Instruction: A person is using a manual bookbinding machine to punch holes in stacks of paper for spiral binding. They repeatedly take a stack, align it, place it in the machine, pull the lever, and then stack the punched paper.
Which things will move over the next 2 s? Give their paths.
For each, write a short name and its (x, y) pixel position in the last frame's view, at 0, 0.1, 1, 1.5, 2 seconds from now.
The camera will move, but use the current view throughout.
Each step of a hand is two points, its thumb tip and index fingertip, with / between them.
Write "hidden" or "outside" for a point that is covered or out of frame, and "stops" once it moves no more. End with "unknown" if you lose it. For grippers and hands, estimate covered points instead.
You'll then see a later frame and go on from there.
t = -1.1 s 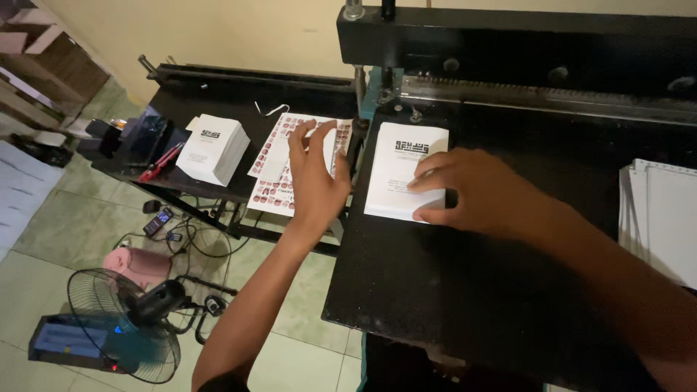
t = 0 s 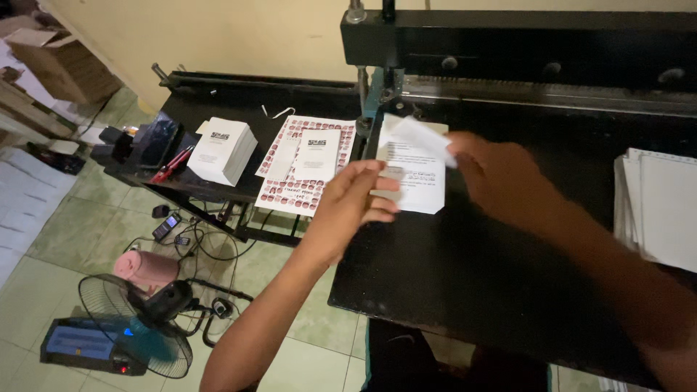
thin white paper bundle with black logo cover: (423, 139) (424, 131) (554, 222) (550, 227) (523, 193)
left hand: (373, 172)/(386, 173) (399, 166)/(420, 172) (549, 239)/(522, 209) (525, 245)/(513, 217) (516, 216)/(492, 194)
right hand: (449, 161)/(439, 157) (464, 182)/(448, 165) (547, 247)/(561, 216) (541, 252)/(559, 224) (560, 229)/(567, 199)

